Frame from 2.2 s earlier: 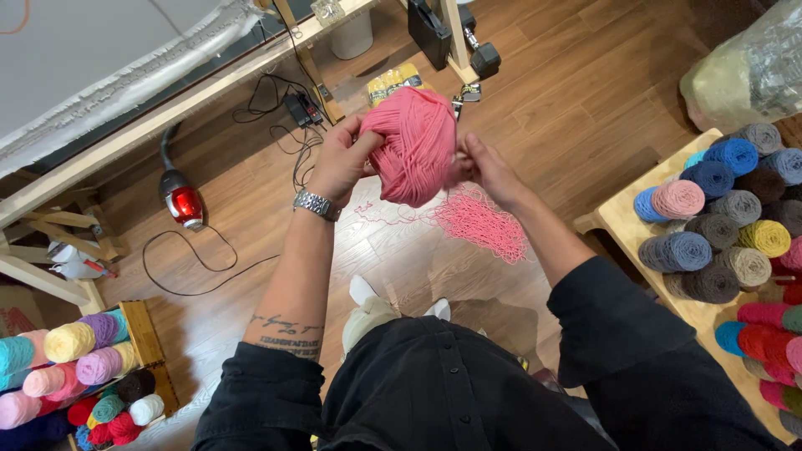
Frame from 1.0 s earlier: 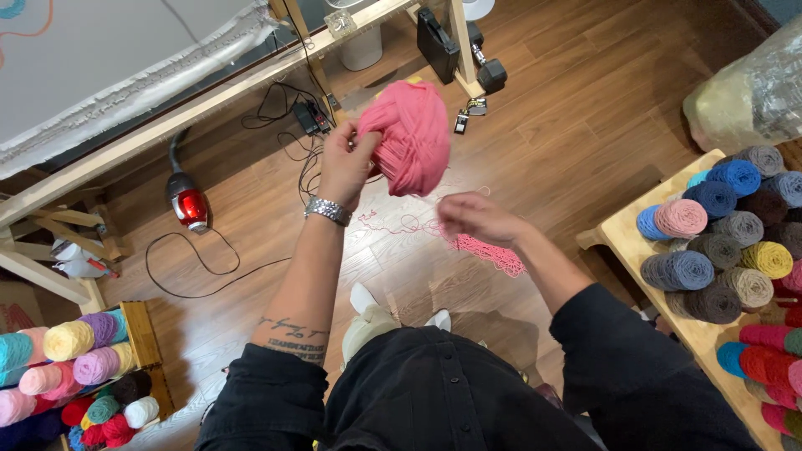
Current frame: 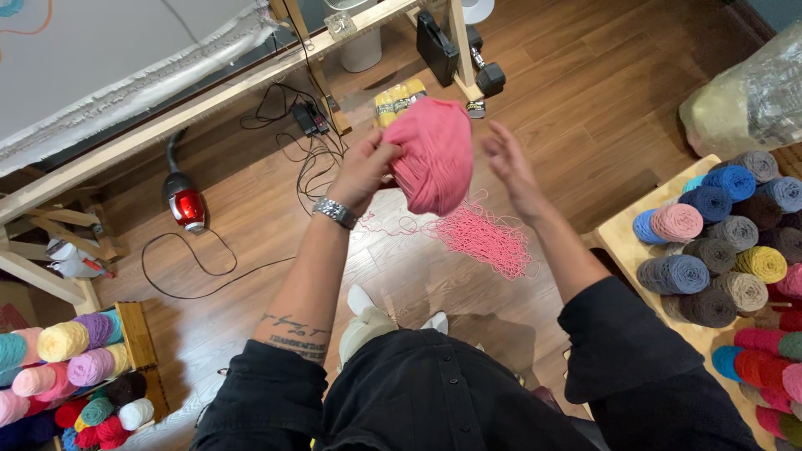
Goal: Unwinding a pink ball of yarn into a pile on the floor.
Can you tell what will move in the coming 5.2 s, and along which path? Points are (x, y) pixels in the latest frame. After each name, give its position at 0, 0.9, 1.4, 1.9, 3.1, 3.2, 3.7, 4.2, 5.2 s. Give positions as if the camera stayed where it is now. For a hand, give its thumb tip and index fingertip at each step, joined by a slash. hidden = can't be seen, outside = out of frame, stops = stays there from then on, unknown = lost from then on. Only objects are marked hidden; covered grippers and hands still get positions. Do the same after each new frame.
pink ball of yarn: (430, 154) (400, 164) (389, 156) (406, 137) (347, 164) (372, 170) (309, 187) (227, 192) (204, 192)
left hand: (403, 151)/(404, 141) (381, 164)/(383, 162) (378, 158)/(375, 157) (391, 147)/(386, 150) (327, 171)/(326, 173) (348, 173)/(348, 172) (287, 192)/(285, 192) (211, 196)/(206, 199) (193, 201)/(191, 204)
right hand: (491, 158)/(493, 120) (567, 146)/(556, 157) (562, 180)/(570, 183) (444, 210)/(439, 186) (529, 168)/(539, 163) (474, 161)/(475, 143) (432, 146)/(434, 159) (485, 166)/(500, 164) (490, 218)/(499, 219)

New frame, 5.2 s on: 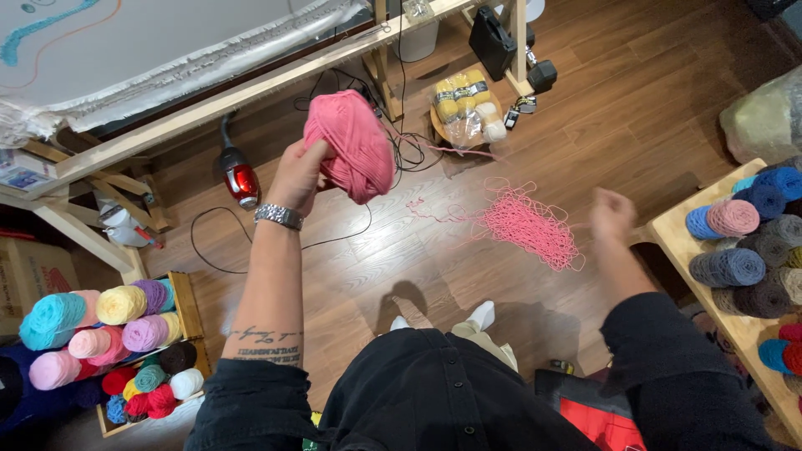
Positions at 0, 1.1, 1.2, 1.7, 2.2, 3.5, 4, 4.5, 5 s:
pink ball of yarn: (350, 144) (356, 157) (382, 159) (386, 154) (370, 149) (405, 172) (426, 168) (419, 171) (365, 156)
left hand: (339, 153)/(336, 156) (342, 158)/(342, 163) (364, 157)/(366, 162) (364, 163)/(361, 164) (356, 154)/(355, 155) (386, 169)/(384, 170) (424, 187)/(426, 185) (408, 187)/(413, 181) (358, 169)/(355, 172)
right hand: (589, 192)/(596, 194) (577, 183)/(591, 183) (521, 170)/(522, 162) (470, 197)/(463, 205) (564, 198)/(577, 200) (470, 208)/(487, 157) (439, 221)/(444, 156) (470, 205)/(460, 212) (613, 214)/(634, 225)

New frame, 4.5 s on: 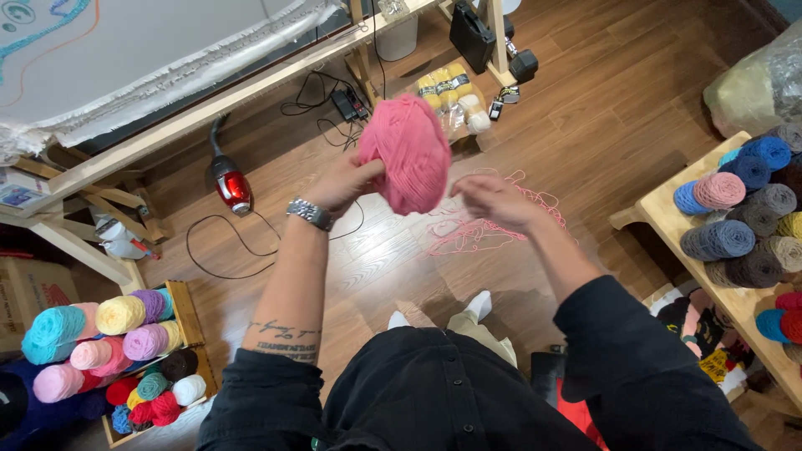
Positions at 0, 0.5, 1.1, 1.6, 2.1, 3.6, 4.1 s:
pink ball of yarn: (406, 153) (352, 142) (390, 160) (355, 151) (402, 136) (281, 156) (388, 139)
left hand: (396, 169)/(401, 163) (347, 155)/(343, 158) (376, 164)/(375, 171) (348, 160)/(348, 167) (393, 149)/(390, 150) (274, 164)/(271, 169) (379, 152)/(376, 151)
right hand: (459, 185)/(450, 193) (605, 192)/(626, 202) (469, 172)/(464, 180) (583, 168)/(609, 173) (435, 207)/(430, 219) (610, 167)/(601, 175) (394, 225)/(401, 185)

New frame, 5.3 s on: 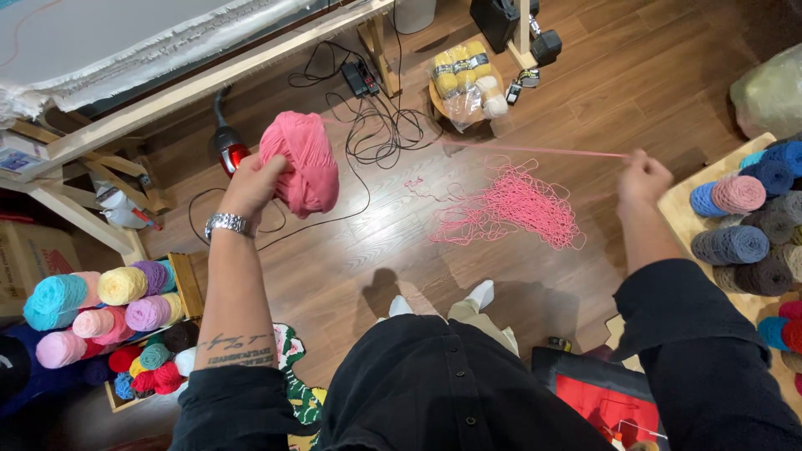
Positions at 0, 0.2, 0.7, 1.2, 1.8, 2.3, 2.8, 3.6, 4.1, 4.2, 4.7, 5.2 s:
pink ball of yarn: (299, 162) (316, 160) (380, 137) (279, 133) (403, 151) (315, 157) (323, 172) (363, 140) (299, 142) (305, 143) (385, 124) (320, 135)
left hand: (289, 165)/(278, 171) (308, 165)/(311, 174) (366, 150)/(361, 155) (272, 146)/(268, 150) (382, 157)/(374, 159) (307, 164)/(305, 169) (309, 175)/(305, 179) (353, 152)/(345, 156) (283, 150)/(275, 158) (293, 152)/(278, 159) (380, 132)/(377, 132) (309, 140)/(306, 147)
right hand: (640, 151)/(624, 158) (583, 159)/(586, 168) (419, 201)/(408, 198) (612, 170)/(600, 182) (400, 183)/(426, 108) (523, 130)/(519, 140) (542, 143)/(556, 140) (430, 177)/(426, 188) (634, 138)/(617, 148) (620, 141)/(608, 142) (393, 208)/(388, 200) (598, 132)/(587, 142)

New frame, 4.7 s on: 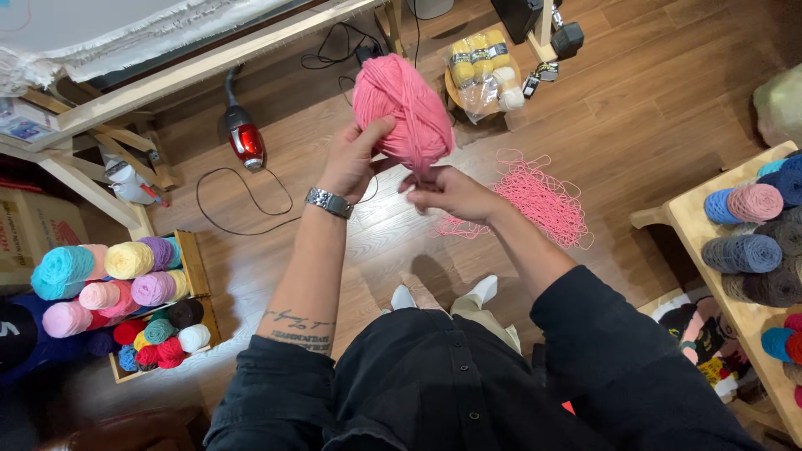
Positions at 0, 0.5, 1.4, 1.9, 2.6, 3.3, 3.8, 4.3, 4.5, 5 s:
pink ball of yarn: (402, 113) (334, 122) (385, 148) (377, 131) (305, 122) (355, 113) (312, 118) (405, 159) (414, 174) (335, 137)
left hand: (398, 121)/(394, 121) (323, 126)/(320, 133) (365, 149)/(365, 151) (364, 136)/(363, 136) (301, 131)/(298, 129) (338, 118)/(331, 134) (303, 120)/(305, 121) (386, 152)/(401, 146) (390, 170)/(403, 163) (329, 141)/(324, 142)
right hand: (406, 200)/(401, 191) (618, 132)/(606, 142) (449, 168)/(446, 140) (464, 139)/(453, 144) (529, 151)/(546, 138) (506, 126)/(494, 149) (560, 155)/(575, 159) (403, 181)/(422, 131) (410, 170)/(420, 156) (576, 137)/(562, 150)

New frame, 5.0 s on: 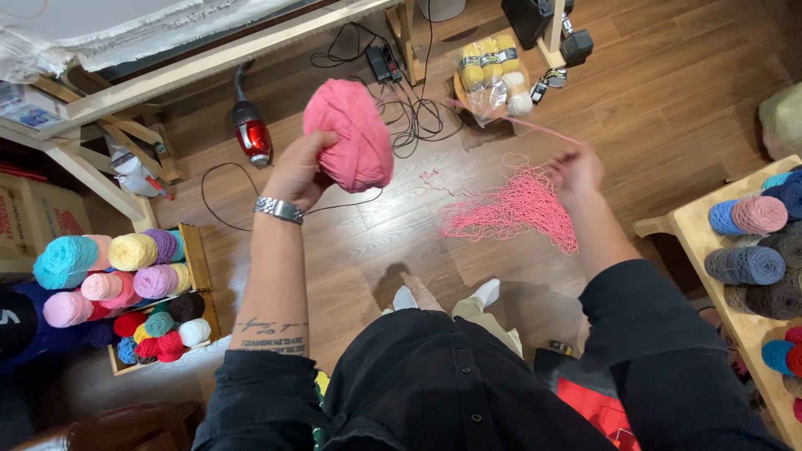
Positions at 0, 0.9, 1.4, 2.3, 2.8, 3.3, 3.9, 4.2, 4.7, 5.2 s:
pink ball of yarn: (350, 134) (412, 126) (429, 173) (337, 137) (410, 158) (347, 133) (400, 107) (363, 99) (382, 142) (357, 143)
left hand: (344, 138)/(338, 138) (413, 143)/(405, 148) (404, 173)/(407, 173) (323, 142)/(310, 152) (385, 159)/(385, 157) (331, 138)/(323, 135) (389, 117)/(385, 117) (355, 123)/(349, 123) (371, 154)/(371, 154) (339, 149)/(340, 145)
right hand: (586, 143)/(571, 155) (436, 155)/(433, 115) (479, 110)/(423, 125) (626, 151)/(627, 147) (461, 121)/(430, 132) (616, 150)/(604, 160) (469, 134)/(403, 183) (499, 144)/(495, 157) (556, 115)/(549, 129) (571, 128)/(582, 124)

